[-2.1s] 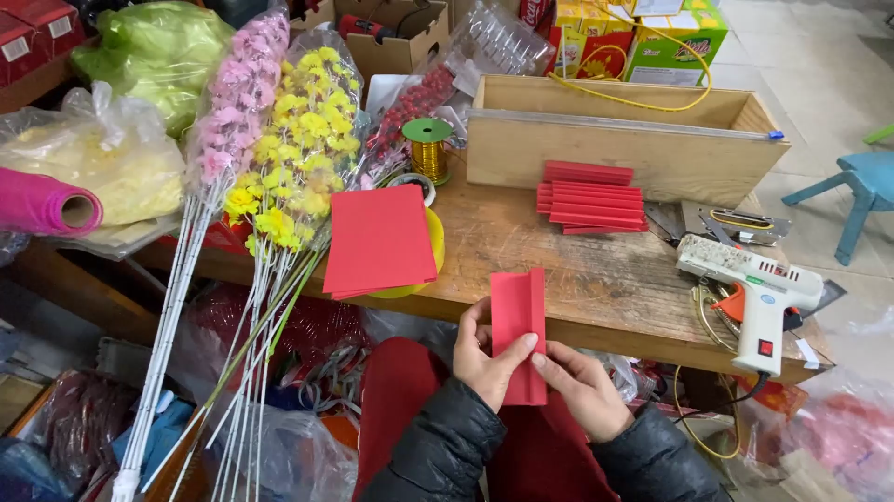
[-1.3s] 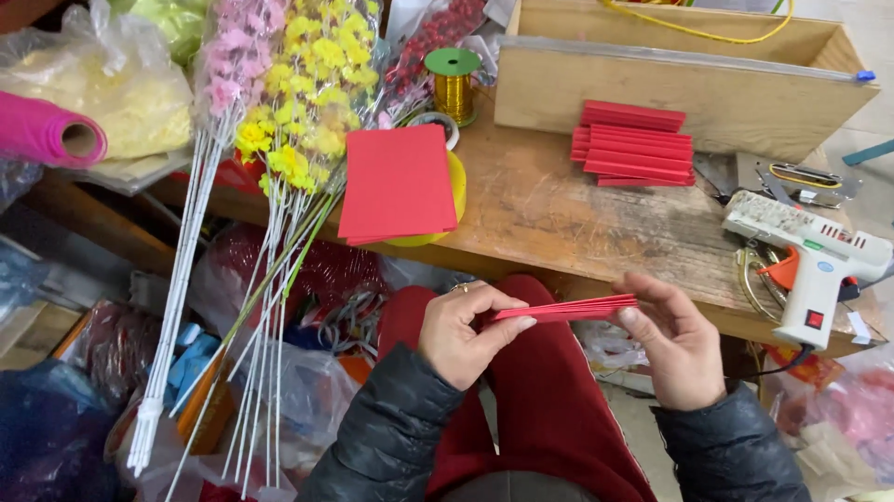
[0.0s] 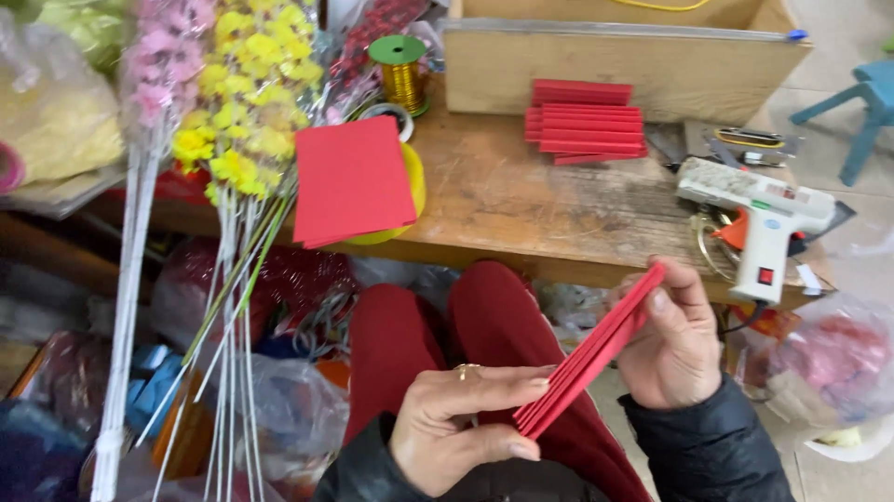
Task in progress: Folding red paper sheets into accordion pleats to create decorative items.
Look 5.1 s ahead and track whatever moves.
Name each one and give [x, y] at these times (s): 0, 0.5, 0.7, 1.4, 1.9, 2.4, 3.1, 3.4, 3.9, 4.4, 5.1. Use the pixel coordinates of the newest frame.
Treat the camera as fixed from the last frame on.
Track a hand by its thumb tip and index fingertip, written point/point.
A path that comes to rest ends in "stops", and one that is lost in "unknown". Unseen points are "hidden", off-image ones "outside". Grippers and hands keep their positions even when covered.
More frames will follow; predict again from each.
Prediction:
accordion-pleated red paper: [591, 351] [576, 345] [560, 336] [550, 227] [530, 213] [529, 215] [524, 216] [506, 215] [499, 215] [501, 215] [528, 211]
left hand: [537, 454]/[536, 387] [489, 396]/[491, 361] [475, 382]/[471, 325] [521, 249]/[526, 239] [512, 225]/[519, 221] [515, 225]/[516, 217] [506, 228]/[511, 215] [491, 221]/[500, 202] [476, 219]/[485, 196] [488, 215]/[486, 200] [490, 222]/[488, 192]
right hand: [653, 299]/[661, 270] [651, 302]/[675, 282] [646, 311]/[673, 283] [573, 235]/[573, 225] [545, 226]/[545, 219] [545, 216]/[549, 208] [547, 217]/[539, 204] [520, 220]/[513, 214] [515, 219]/[510, 212] [515, 223]/[508, 215] [499, 233]/[501, 216]

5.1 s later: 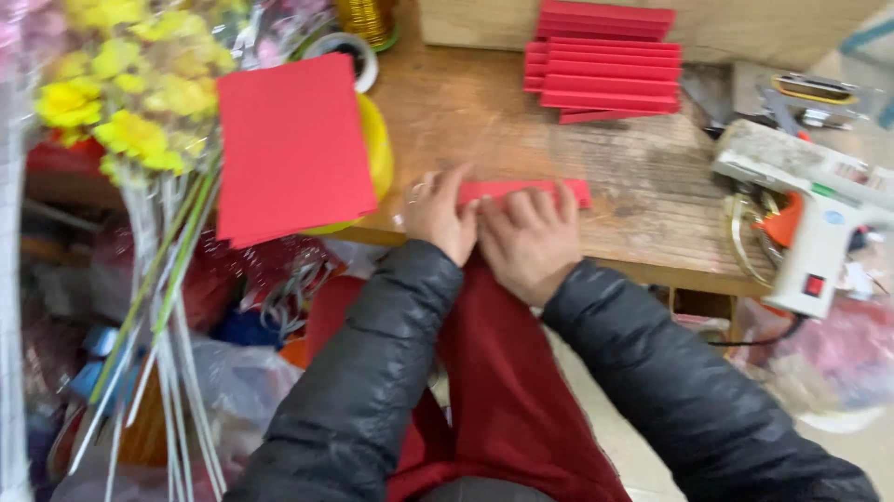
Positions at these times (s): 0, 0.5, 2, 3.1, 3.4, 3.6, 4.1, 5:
accordion-pleated red paper: [520, 194] [529, 197] [568, 246] [464, 375] [477, 364] [480, 353] [506, 283] [505, 204]
left hand: [473, 202]/[470, 164] [475, 207]/[470, 160] [585, 343]/[569, 311] [470, 362]/[441, 281] [462, 372]/[442, 290] [455, 359]/[447, 298] [485, 287]/[483, 273] [491, 209]/[492, 197]
right hand: [482, 228]/[485, 204] [568, 218]/[565, 200] [570, 282]/[562, 277] [541, 395]/[543, 291] [540, 370]/[529, 360] [543, 358]/[537, 352] [546, 295]/[544, 287] [527, 198]/[530, 192]

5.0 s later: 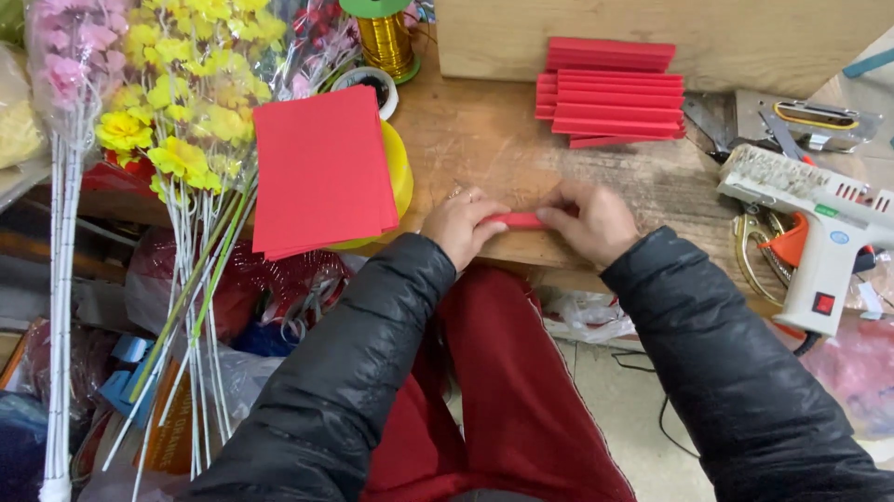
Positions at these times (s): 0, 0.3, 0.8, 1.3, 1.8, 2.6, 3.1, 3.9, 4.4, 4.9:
accordion-pleated red paper: [520, 220] [520, 222] [524, 226] [494, 291] [490, 374] [498, 400] [498, 425] [476, 409] [477, 446] [484, 456]
left hand: [507, 225]/[508, 213] [507, 226]/[507, 216] [506, 223]/[505, 216] [491, 283]/[474, 280] [499, 367]/[475, 355] [511, 400]/[504, 373] [515, 429]/[484, 359] [547, 477]/[514, 395] [477, 469]/[443, 389] [401, 420]/[394, 371]
right hand: [541, 215]/[544, 209] [541, 216]/[543, 209] [536, 234]/[542, 216] [528, 306]/[532, 286] [513, 402]/[508, 361] [521, 426]/[519, 402] [513, 457]/[519, 443] [539, 497]/outside outside [552, 501]/outside

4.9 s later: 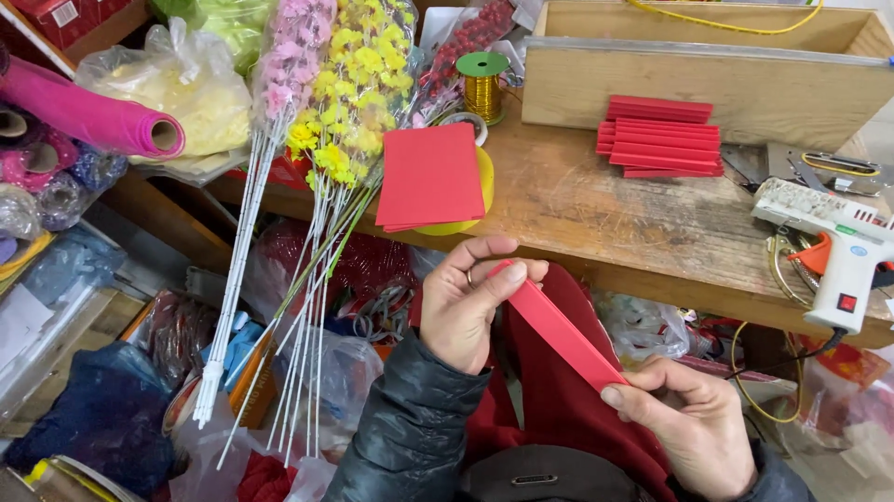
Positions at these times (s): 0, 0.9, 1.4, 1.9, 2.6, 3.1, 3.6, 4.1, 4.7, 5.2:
accordion-pleated red paper: [562, 330] [574, 318] [595, 323] [592, 321] [586, 324] [585, 337] [572, 356] [548, 307] [556, 334] [543, 314]
left hand: [518, 271]/[514, 247] [514, 272]/[514, 265] [562, 332]/[555, 292] [568, 323]/[561, 305] [566, 320]/[553, 308] [569, 328]/[552, 331] [558, 343]/[543, 338] [593, 340]/[565, 292] [503, 287]/[485, 265] [553, 315]/[530, 276]
right hand: [607, 395]/[619, 401] [619, 371]/[641, 321] [634, 344]/[633, 328] [626, 337]/[626, 322] [611, 334]/[612, 329] [603, 356]/[599, 311] [602, 392]/[597, 398] [581, 366]/[570, 375] [595, 386]/[577, 377] [575, 384]/[554, 372]

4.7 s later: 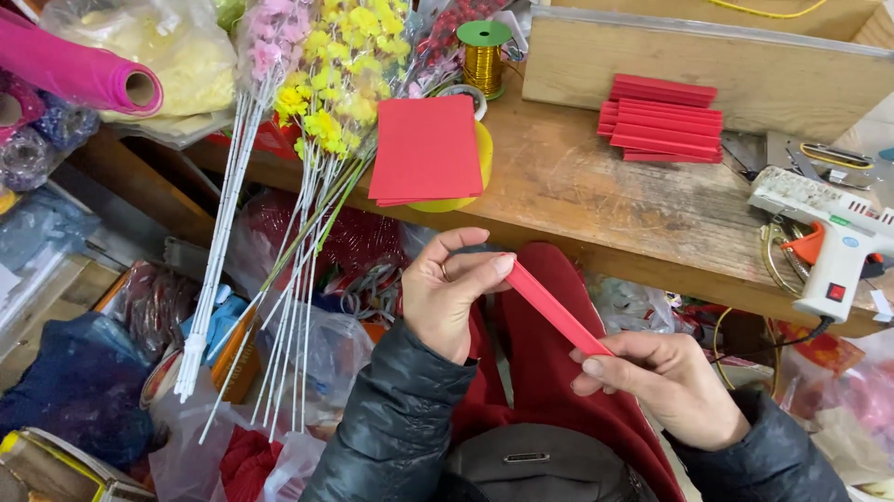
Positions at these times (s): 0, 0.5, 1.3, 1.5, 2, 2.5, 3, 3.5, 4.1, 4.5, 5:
accordion-pleated red paper: [556, 312] [541, 292] [531, 290] [540, 292] [547, 301] [572, 328] [567, 329] [521, 306] [650, 79] [643, 105] [643, 105]
left hand: [505, 262]/[486, 239] [555, 292]/[531, 252] [521, 291]/[524, 268] [525, 294]/[524, 270] [542, 304]/[537, 270] [586, 339]/[581, 320] [589, 347]/[575, 327] [532, 305]/[504, 253] [502, 312]/[487, 289] [507, 319]/[507, 307] [505, 318]/[504, 307]
right hand: [592, 365]/[574, 356] [572, 362]/[550, 351] [604, 333]/[611, 314] [601, 340]/[605, 311] [586, 344]/[584, 319] [578, 341]/[568, 321] [579, 340]/[574, 327] [559, 350]/[550, 349] [658, 113]/[684, 77] [453, 204]/[447, 171] [444, 200]/[452, 198]

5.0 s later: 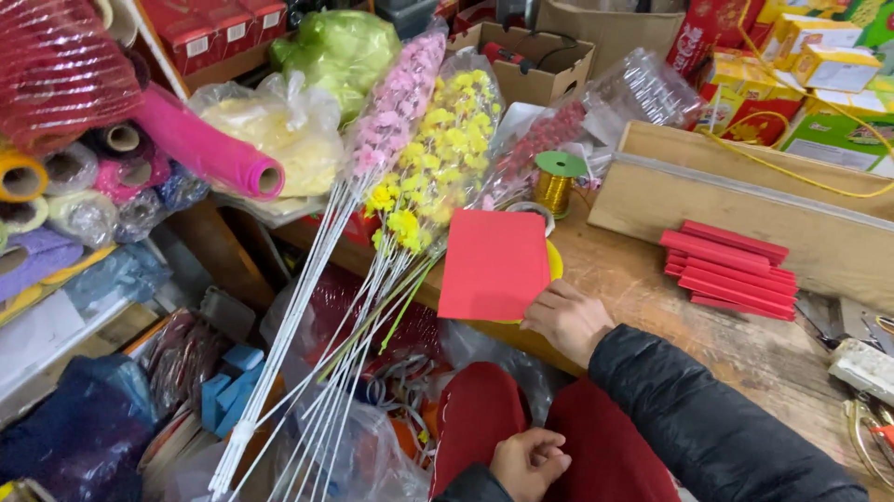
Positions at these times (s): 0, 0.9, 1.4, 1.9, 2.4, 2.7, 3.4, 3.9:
flat red paper sheet: [494, 265] [647, 318] [633, 301] stops
left hand: [566, 456]/[563, 440] [579, 417]/[577, 401] [625, 354]/[623, 348] [645, 364]/[643, 338] [668, 397]/[646, 346] [668, 400]/[643, 345] [666, 403]/[643, 348] [662, 407]/[648, 351]
right hand: [522, 320]/[529, 318] [686, 383]/[683, 370] [682, 358]/[674, 351] [652, 342]/[648, 341] [660, 372]/[655, 344] [639, 389]/[657, 345] [645, 397]/[668, 353] [665, 405]/[683, 356]

